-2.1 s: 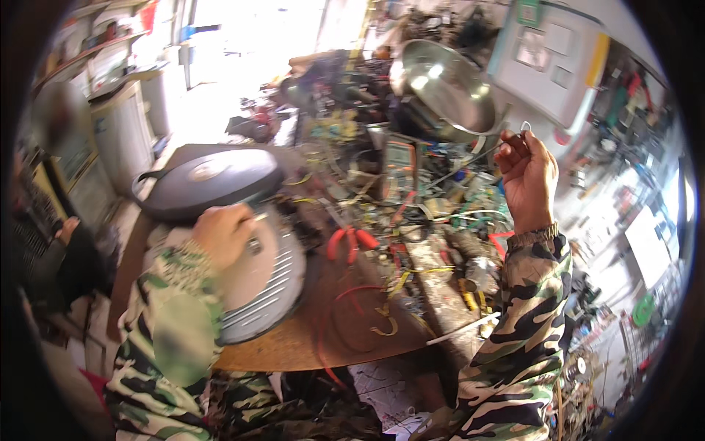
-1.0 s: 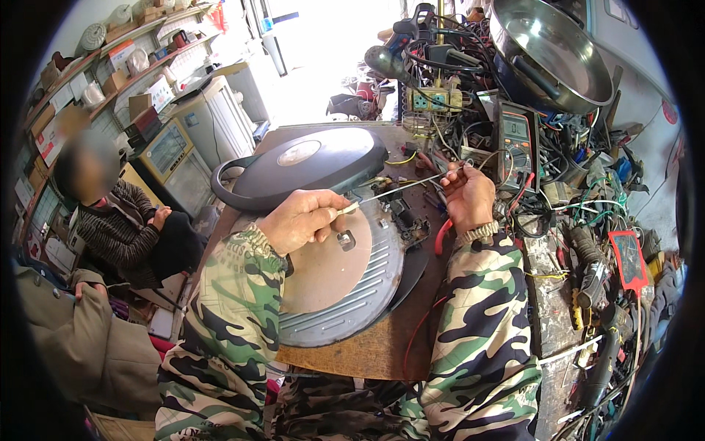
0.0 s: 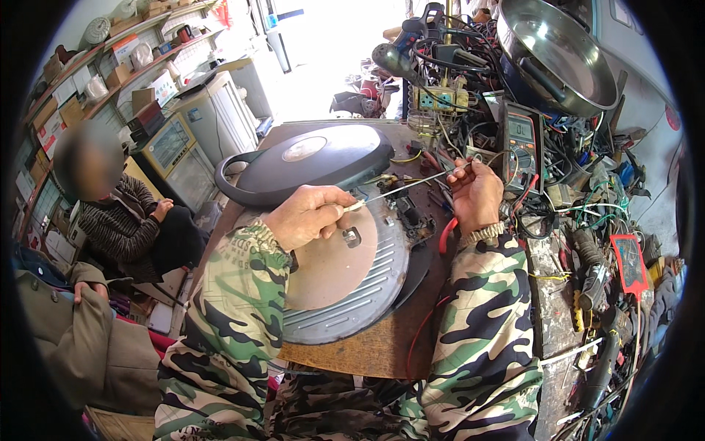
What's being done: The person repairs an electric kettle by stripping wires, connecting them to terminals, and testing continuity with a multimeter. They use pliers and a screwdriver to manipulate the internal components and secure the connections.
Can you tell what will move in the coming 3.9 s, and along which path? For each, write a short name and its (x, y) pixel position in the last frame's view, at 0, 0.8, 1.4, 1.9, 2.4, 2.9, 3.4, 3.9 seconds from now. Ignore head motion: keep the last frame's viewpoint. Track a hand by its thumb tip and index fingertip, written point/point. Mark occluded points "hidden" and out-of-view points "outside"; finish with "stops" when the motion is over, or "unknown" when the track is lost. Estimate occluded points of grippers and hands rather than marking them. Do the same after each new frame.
wire with white insulating sleeve: (354, 207) (353, 205) (355, 203) (348, 197) (352, 193) (348, 198) (363, 196) (359, 197)
left hand: (340, 212)/(354, 208) (347, 209)/(355, 209) (346, 208)/(354, 205) (345, 205)/(345, 202) (344, 203)/(342, 205) (348, 208)/(345, 199) (355, 204)/(356, 194) (354, 205)/(354, 195)
right hand: (477, 160)/(467, 159) (471, 161)/(461, 157) (432, 165)/(428, 172) (433, 164)/(426, 169) (430, 167)/(424, 171) (419, 170)/(413, 171) (420, 171)/(414, 174) (423, 172)/(421, 176)

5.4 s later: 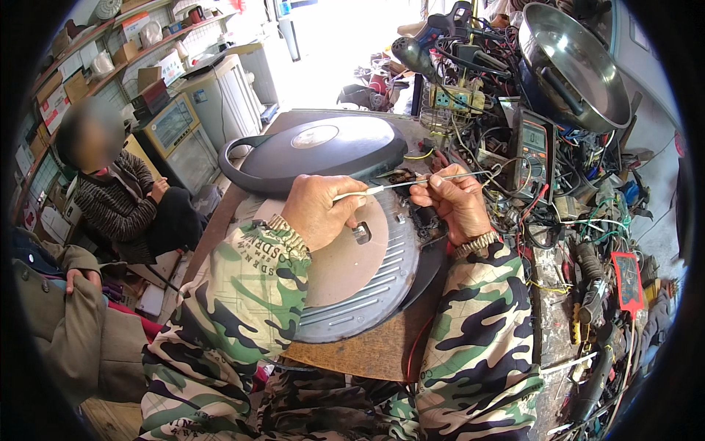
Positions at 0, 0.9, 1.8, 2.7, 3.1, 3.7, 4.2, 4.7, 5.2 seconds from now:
left hand: (358, 199)/(363, 193) (356, 198)/(359, 194) (360, 197)/(364, 196) (361, 186)/(362, 202) (361, 184)/(358, 205) stops

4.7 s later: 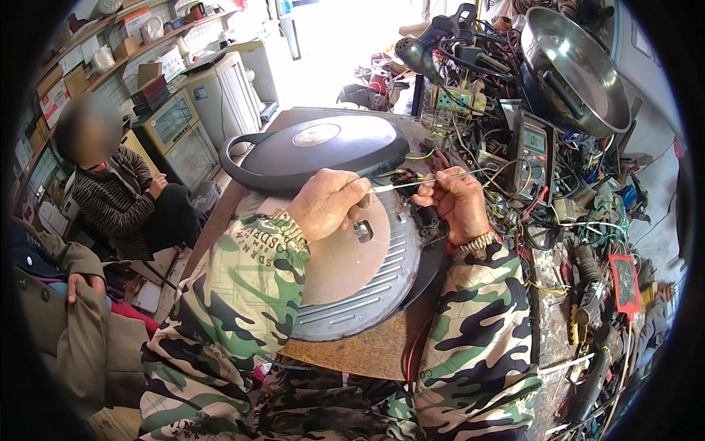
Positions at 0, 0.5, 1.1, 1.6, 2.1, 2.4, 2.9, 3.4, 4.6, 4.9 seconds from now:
thin metal rod with looped end: (439, 180) (440, 178) (443, 177) (443, 176) (443, 176) (445, 176) (444, 176) (447, 175) (455, 174) (454, 173)
left hand: (368, 182)/(362, 208) (364, 179)/(359, 207) (364, 187)/(364, 201) (361, 188)/(362, 199) (361, 185)/(361, 198) (362, 185)/(365, 196) (361, 186)/(363, 198) (368, 190)/(368, 200) (368, 195)/(369, 189) (368, 196)/(369, 194)
right hand: (442, 171)/(440, 177) (440, 171)/(439, 176) (441, 169)/(441, 176) (439, 170)/(439, 175) (438, 171)/(443, 175) (437, 170)/(441, 176) (437, 170)/(442, 177) (439, 166)/(438, 176) (429, 172)/(422, 176) (429, 170)/(423, 179)

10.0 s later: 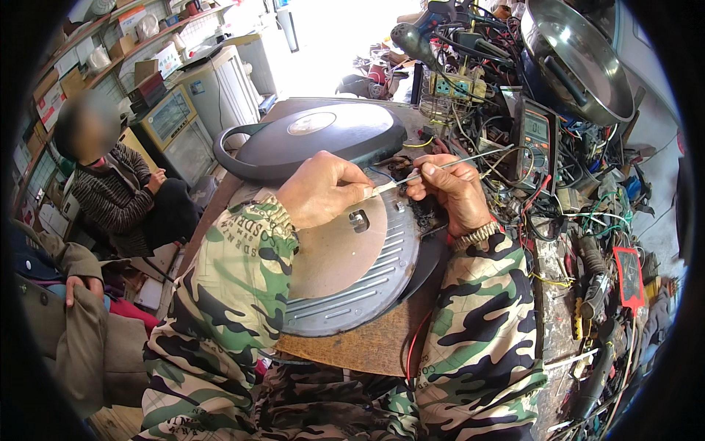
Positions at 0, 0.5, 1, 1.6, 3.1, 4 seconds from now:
wire with white insulating sleeve: (381, 189) (378, 191) (378, 195) (368, 200) (380, 190) (378, 185)

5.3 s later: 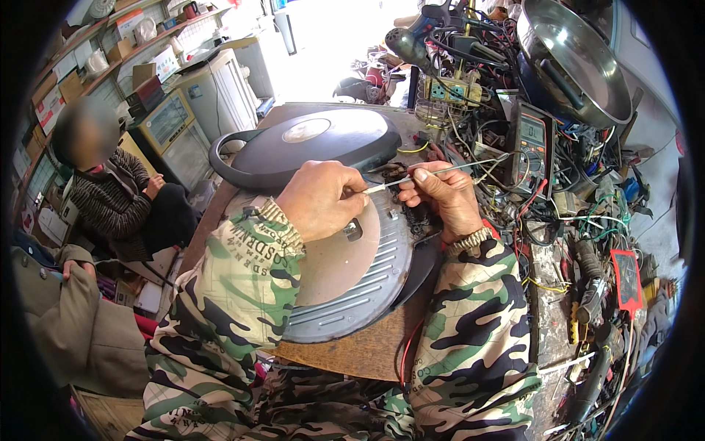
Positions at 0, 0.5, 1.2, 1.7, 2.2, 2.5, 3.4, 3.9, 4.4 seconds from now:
thin metal rod with looped end: (445, 171) (446, 171) (446, 166) (447, 166) (447, 166) (442, 166) (435, 166) (422, 147) (443, 188)
wire with white insulating sleeve: (373, 190) (376, 190) (376, 190) (373, 191) (374, 191) (367, 190) (371, 183) (359, 178) (368, 185)
left hand: (361, 200)/(360, 192) (363, 196)/(358, 191) (362, 194)/(355, 193) (363, 196)/(354, 194) (366, 196)/(355, 193) (359, 196)/(359, 190) (364, 188)/(356, 184) (358, 187)/(348, 183) (359, 195)/(350, 181)
right hand: (417, 170)/(408, 171) (414, 171)/(408, 170) (410, 168)/(405, 176) (410, 170)/(405, 177) (411, 169)/(405, 176) (408, 170)/(401, 176) (420, 156)/(418, 181) (396, 194)/(398, 176) (401, 194)/(397, 185)

